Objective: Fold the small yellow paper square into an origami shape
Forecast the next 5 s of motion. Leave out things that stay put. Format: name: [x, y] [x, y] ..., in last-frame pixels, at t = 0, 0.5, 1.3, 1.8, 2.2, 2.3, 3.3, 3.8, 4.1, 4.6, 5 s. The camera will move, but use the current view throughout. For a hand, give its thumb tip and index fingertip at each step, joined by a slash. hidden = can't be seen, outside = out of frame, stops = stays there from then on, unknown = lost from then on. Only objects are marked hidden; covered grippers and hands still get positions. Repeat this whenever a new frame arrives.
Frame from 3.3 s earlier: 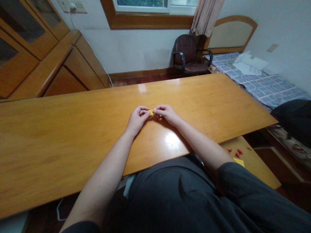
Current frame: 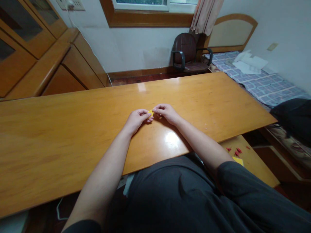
left hand: [153, 115]/[150, 115] [154, 114]/[152, 115] [155, 114]/[152, 116] [150, 111]/[147, 113] [151, 112]/[148, 113] [150, 112]/[148, 112] [149, 112]/[148, 113] [150, 111]/[148, 113] [149, 113]/[147, 114] [146, 112]/[148, 115] [149, 112]/[148, 116]

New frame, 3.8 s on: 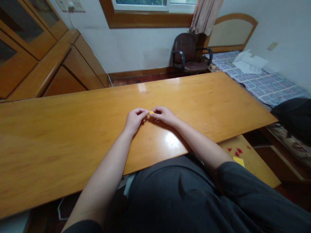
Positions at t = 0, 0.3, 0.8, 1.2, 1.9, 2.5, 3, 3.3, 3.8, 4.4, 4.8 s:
right hand: [149, 115]/[151, 116] [152, 111]/[154, 114] [152, 110]/[155, 113] [152, 111]/[155, 114] [151, 113]/[153, 114] [153, 113]/[153, 107] [153, 112]/[153, 108] [151, 112]/[154, 113] [152, 111]/[155, 113] [151, 112]/[153, 115] [151, 113]/[153, 115]

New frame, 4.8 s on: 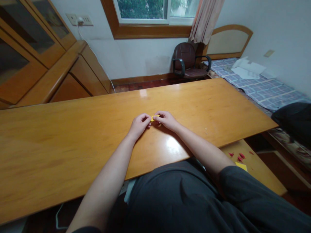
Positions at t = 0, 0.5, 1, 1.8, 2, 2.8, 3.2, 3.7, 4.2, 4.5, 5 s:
right hand: [153, 118]/[155, 120] [156, 115]/[158, 117] [154, 116]/[156, 118] [154, 116]/[156, 119] [154, 116]/[156, 117] [155, 118]/[157, 119] [155, 114]/[158, 111] [154, 120]/[155, 121] [155, 118]/[157, 119] [152, 120]/[154, 121] [154, 117]/[156, 118]

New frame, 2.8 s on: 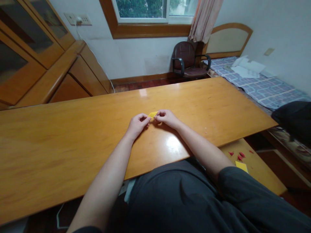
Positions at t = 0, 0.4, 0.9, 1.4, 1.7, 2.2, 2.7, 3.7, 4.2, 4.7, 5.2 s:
folded yellow paper: [153, 115] [152, 116] [153, 117] [153, 116] [153, 117] [153, 118] [153, 117] [153, 121] [153, 121] [153, 117] [152, 116]
right hand: [154, 118]/[157, 119] [155, 113]/[157, 111] [153, 120]/[155, 120] [154, 118]/[156, 119] [152, 120]/[154, 121] [153, 117]/[155, 118] [155, 115]/[157, 117] [154, 120]/[155, 121] [154, 118]/[155, 121] [154, 121]/[155, 122] [155, 116]/[156, 119]

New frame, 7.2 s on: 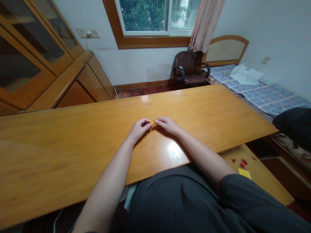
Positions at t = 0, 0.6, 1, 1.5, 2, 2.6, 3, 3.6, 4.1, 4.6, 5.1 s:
right hand: [154, 122]/[156, 127] [154, 121]/[155, 127] [154, 122]/[156, 127] [154, 123]/[156, 127] [155, 124]/[156, 127] [155, 123]/[155, 127] [155, 121]/[154, 118] [154, 125]/[154, 125] stops

